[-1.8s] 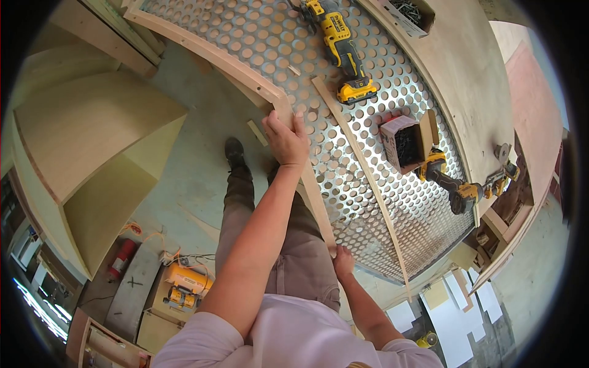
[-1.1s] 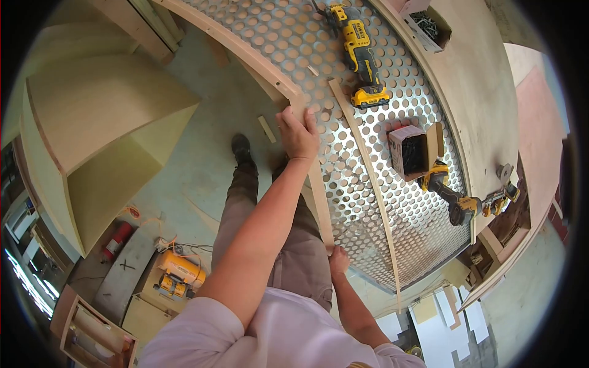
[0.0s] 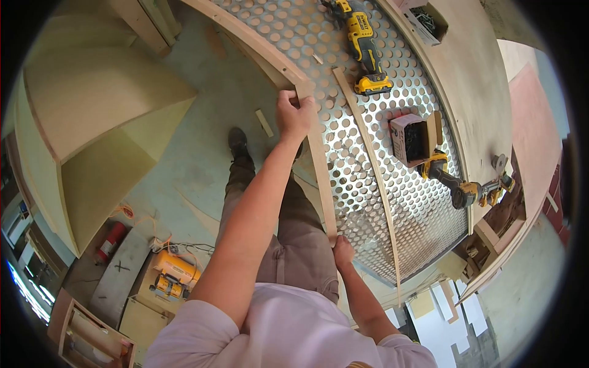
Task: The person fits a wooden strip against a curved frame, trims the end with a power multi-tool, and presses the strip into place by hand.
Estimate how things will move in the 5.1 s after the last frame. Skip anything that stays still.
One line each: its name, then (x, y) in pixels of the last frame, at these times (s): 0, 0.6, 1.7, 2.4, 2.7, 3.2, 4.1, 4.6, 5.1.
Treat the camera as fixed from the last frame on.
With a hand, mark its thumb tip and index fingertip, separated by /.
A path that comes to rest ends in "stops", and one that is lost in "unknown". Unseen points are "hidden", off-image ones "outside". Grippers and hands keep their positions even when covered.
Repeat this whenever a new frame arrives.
wide wooden strip: (326, 196) (326, 195) (332, 202) (330, 207) (329, 211) (328, 212) (330, 216) (331, 204) (332, 200)
left hand: (311, 98)/(299, 95) (311, 98)/(299, 94) (309, 99)/(297, 100) (305, 95)/(289, 93) (308, 96)/(290, 92) (309, 96)/(293, 95) (324, 159)/(327, 146) (337, 140)/(326, 132) (332, 116)/(327, 119)
right hand: (334, 243)/(337, 242) (328, 243)/(338, 235) (361, 213)/(367, 212) (333, 256)/(345, 252) (330, 253)/(341, 249) (330, 252)/(341, 247) (329, 249)/(337, 249) (383, 226)/(397, 221) (351, 232)/(363, 226)

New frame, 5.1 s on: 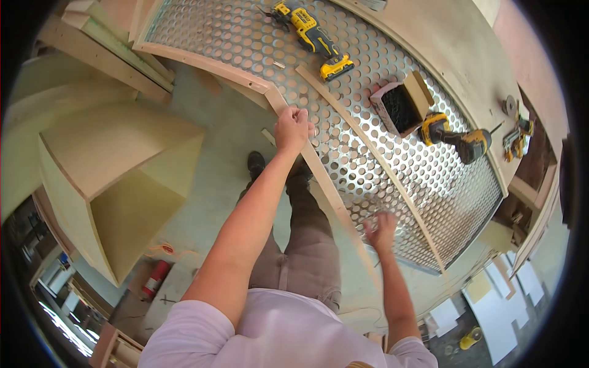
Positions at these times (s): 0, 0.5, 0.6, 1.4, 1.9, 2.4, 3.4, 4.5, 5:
wide wooden strip: (329, 190) (320, 187) (318, 185) (324, 193) (322, 190) (323, 190) (318, 186) (314, 178) (312, 175)
narrow wooden strip: (388, 170) (389, 165) (392, 168) (346, 190) (339, 185) (341, 186) (343, 183) (350, 183) (347, 183)
yellow and black oscillating multi-tool: (314, 36) (314, 36) (314, 36) (314, 36) (314, 36) (314, 36) (313, 34) (357, 59) (349, 35)
left hand: (304, 110)/(304, 115) (292, 98)/(303, 110) (293, 100)/(300, 115) (296, 100)/(278, 107) (285, 108)/(266, 108) (287, 105)/(266, 102) (288, 96)/(275, 96) (290, 85)/(295, 97) (296, 78)/(294, 95)
right hand: (367, 221)/(377, 213) (383, 181)/(394, 170) (389, 182)/(394, 173) (350, 231)/(355, 219) (341, 229)/(345, 222) (341, 224)/(345, 222) (306, 53)/(327, 30) (370, 84)/(364, 51) (370, 48)/(349, 24)

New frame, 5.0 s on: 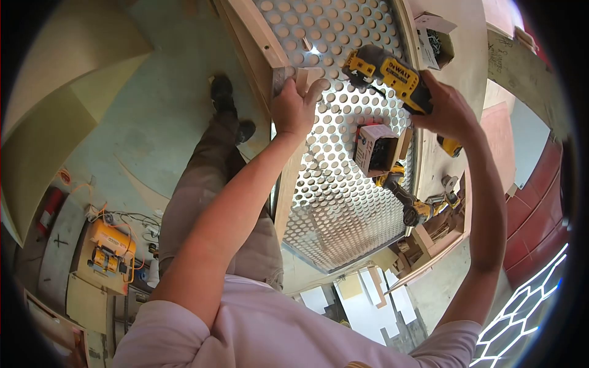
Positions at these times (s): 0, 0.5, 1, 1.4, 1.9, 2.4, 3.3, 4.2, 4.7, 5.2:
yellow and black oscillating multi-tool: (405, 83) (404, 55) (401, 51) (400, 50) (398, 48) (396, 48) (396, 52) (394, 53) stops
left hand: (328, 81)/(303, 88) (331, 77)/(307, 89) (328, 77)/(304, 78) (327, 76)/(306, 77) (328, 76)/(308, 80) (330, 77)/(310, 88) (334, 85)/(301, 75) (333, 86)/(301, 74) (333, 86)/(301, 74) (332, 86)/(305, 81)
right hand: (419, 118)/(420, 82) (432, 81)/(414, 41) (431, 76)/(410, 35) (432, 76)/(411, 35) (432, 75)/(409, 33) (430, 74)/(407, 32) (427, 77)/(405, 36) (426, 80)/(403, 35) (423, 79)/(403, 37) (422, 77)/(402, 36)

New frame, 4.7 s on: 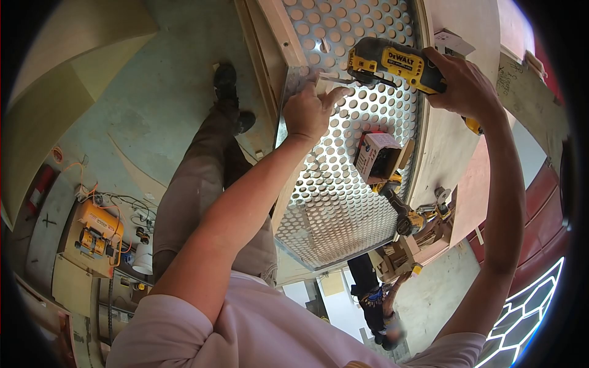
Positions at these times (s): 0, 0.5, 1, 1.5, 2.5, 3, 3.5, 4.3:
wide wooden strip: (285, 193) (286, 193) (285, 194) (287, 194) (277, 191) (276, 185) stops
narrow wooden strip: (290, 189) (290, 189) (289, 189) (292, 190) (281, 187) (280, 181) stops
yellow and black oscillating multi-tool: (413, 68) (412, 67) (403, 66) (394, 41) (394, 62) stops
left hand: (348, 92)/(316, 75) (347, 92)/(318, 83) (348, 92)/(320, 83) (331, 95)/(314, 87) (312, 104)/(287, 73) (309, 99)/(285, 71) (309, 95)/(286, 70) (304, 85)/(289, 70)
right hand: (438, 98)/(426, 54) (437, 97)/(424, 53) (430, 95)/(421, 51) (376, 57)/(406, 51) (263, 208)/(280, 202) (262, 208)/(279, 200) stops

